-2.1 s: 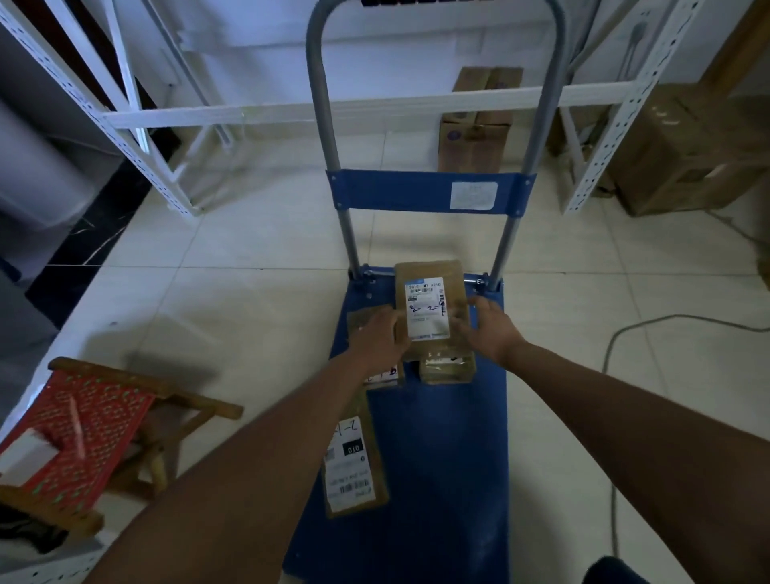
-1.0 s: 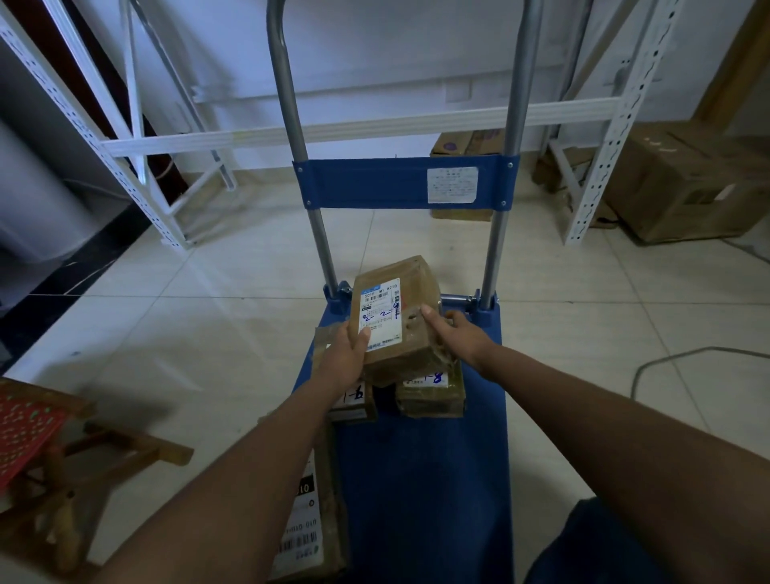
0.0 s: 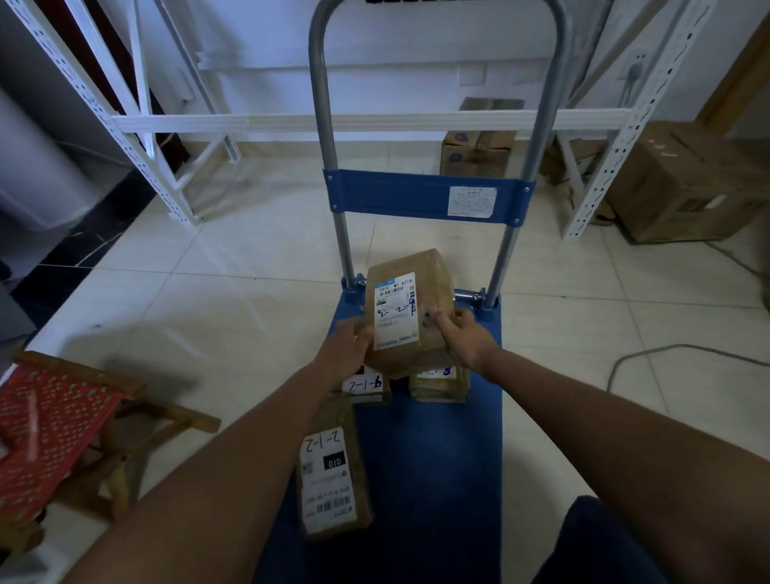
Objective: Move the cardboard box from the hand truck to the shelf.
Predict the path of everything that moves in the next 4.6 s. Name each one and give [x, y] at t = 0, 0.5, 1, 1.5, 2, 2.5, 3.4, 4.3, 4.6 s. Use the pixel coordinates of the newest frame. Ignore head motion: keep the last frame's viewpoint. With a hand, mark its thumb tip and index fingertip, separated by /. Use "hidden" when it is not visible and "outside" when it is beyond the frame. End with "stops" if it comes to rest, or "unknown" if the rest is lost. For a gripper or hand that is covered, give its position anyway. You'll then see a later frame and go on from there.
wide cardboard box with blue-and-white label marked 2-2-9: [409, 313] [369, 175] hidden hidden hidden hidden hidden hidden hidden
left hand: [372, 325]/[371, 324] [281, 206]/[283, 231] unknown
right hand: [431, 304]/[450, 311] [411, 141]/[450, 188] unknown

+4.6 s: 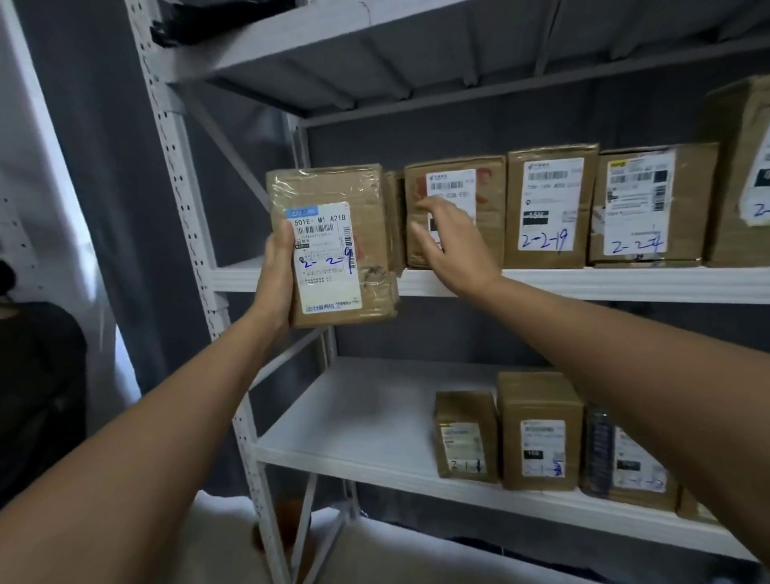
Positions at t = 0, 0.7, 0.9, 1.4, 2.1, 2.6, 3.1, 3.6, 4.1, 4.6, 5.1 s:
wide cardboard box with blue-and-white label marked 2-2-9: [333, 246] [276, 208] [284, 211] [295, 219] [301, 220] [301, 219] [285, 218] [293, 221] hidden hidden hidden
left hand: [292, 221]/[312, 232] [239, 185]/[254, 196] [251, 193]/[260, 198] [264, 198]/[270, 201] [300, 235]/[266, 218] [301, 241]/[269, 216] [330, 233]/[322, 203] [455, 322]/[465, 287] [680, 536]/[696, 489] outside unknown
right hand: [413, 224]/[418, 209] [341, 212]/[350, 172] [346, 218]/[350, 175] [387, 218]/[365, 168] [385, 230]/[374, 186] [381, 241]/[375, 193] [392, 263]/[392, 219] [493, 385]/[501, 330] outside outside unknown

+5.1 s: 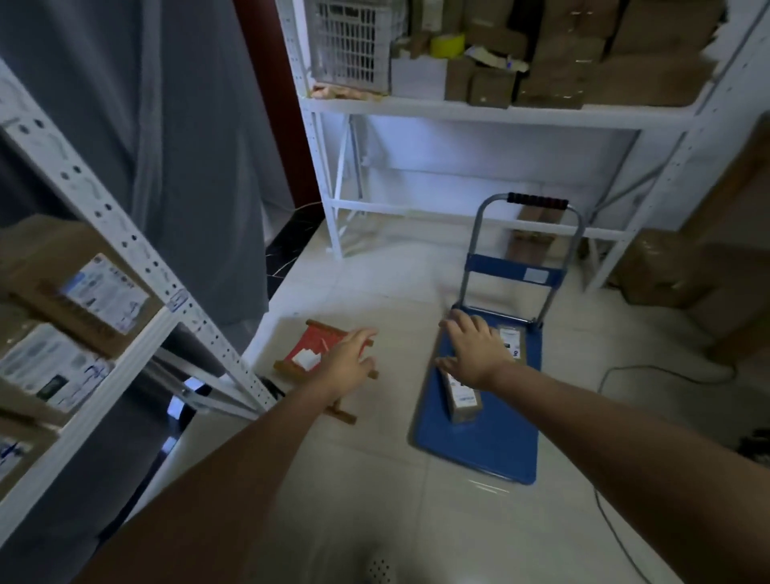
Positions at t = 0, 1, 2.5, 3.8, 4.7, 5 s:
long taped cardboard box marked 2-1-2: [462, 393] [462, 393] [464, 389] [454, 403] [460, 411] [460, 414]
left hand: [371, 356]/[376, 330] [478, 330]/[475, 312] [482, 403]/[463, 381] [449, 417]/[428, 397] [444, 408]/[418, 402] [455, 410]/[438, 421]
right hand: [437, 357]/[443, 320] [541, 316]/[540, 291] [497, 393]/[499, 374] [469, 402]/[468, 384] [475, 408]/[477, 392] [479, 410]/[483, 395]

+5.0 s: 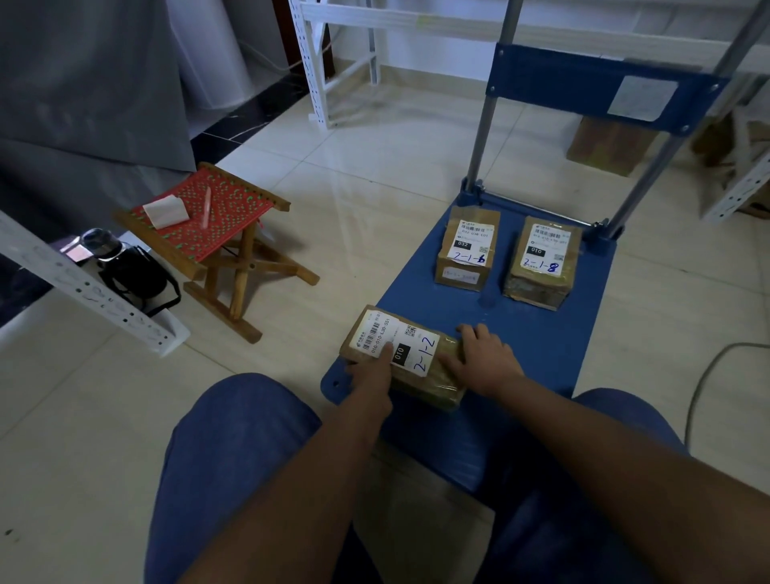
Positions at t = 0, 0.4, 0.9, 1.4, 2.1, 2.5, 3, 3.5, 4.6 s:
long taped cardboard box marked 2-1-2: [405, 355] [403, 360] [399, 369] [398, 374] [401, 315] [347, 56] hidden hidden hidden
left hand: [391, 343]/[362, 360] [387, 353]/[376, 349] [380, 365]/[377, 361] [375, 368]/[371, 364] [374, 284]/[378, 300] [288, 26]/[294, 99] unknown
right hand: [441, 351]/[458, 327] [431, 353]/[453, 330] [405, 363]/[431, 353] [394, 379]/[411, 371] [413, 331]/[418, 330] [370, 128]/[369, 150] unknown

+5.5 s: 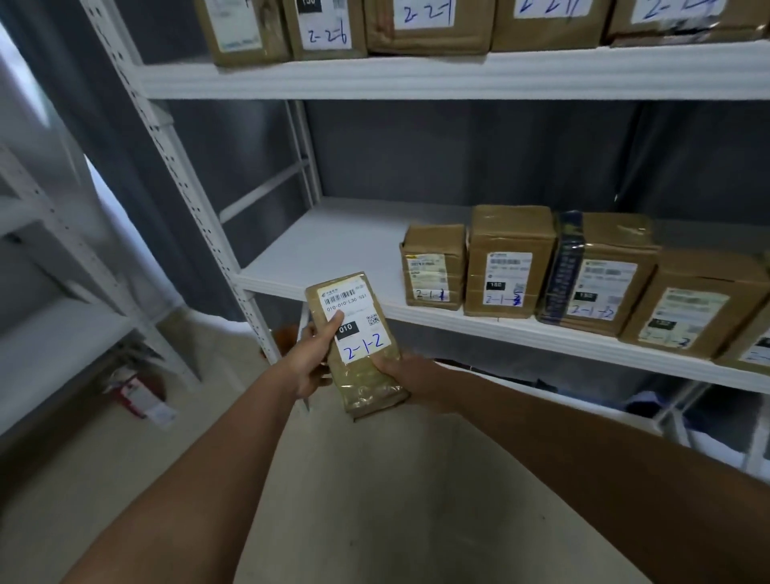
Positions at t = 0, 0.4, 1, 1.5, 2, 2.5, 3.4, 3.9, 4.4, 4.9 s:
long taped cardboard box marked 2-1-2: [356, 343] [334, 284] [351, 251] [367, 235] [369, 246] [377, 248] [387, 247] [382, 257] stops
left hand: [345, 312]/[335, 324] [326, 258]/[312, 270] [347, 227]/[331, 218] [367, 224]/[350, 198] [361, 264]/[351, 225] [364, 270]/[358, 235] [369, 274]/[365, 236] [351, 295]/[352, 268] [434, 364]/[442, 337] [631, 530]/[661, 503]
right hand: [370, 359]/[361, 355] [344, 288]/[358, 283] [370, 253]/[378, 222] [409, 269]/[425, 232] [415, 275]/[430, 234] [409, 264]/[431, 226] [408, 260]/[433, 221] [403, 280]/[431, 241] [509, 383]/[550, 344] outside

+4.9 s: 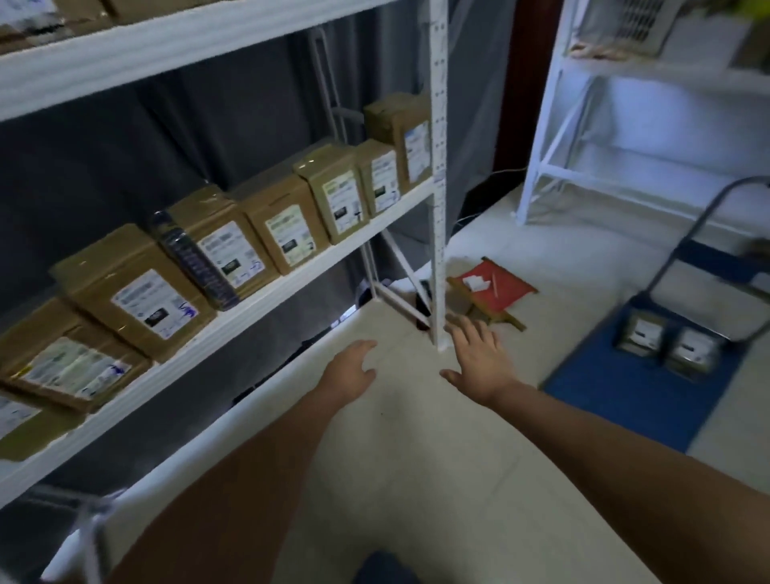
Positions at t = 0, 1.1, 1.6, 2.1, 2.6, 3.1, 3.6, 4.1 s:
left hand: [374, 373]/[373, 343] [625, 269]/[633, 261] [707, 265]/[711, 256] [690, 272]/[694, 268] [646, 330]/[646, 325] [641, 338]/[631, 331] [640, 344]/[631, 340] [636, 350]/[629, 341]
right hand: [438, 369]/[450, 321] [713, 298]/[734, 298] outside outside [702, 336]/[710, 336] [680, 355]/[686, 352] [674, 356]/[682, 355] [653, 341]/[672, 340]

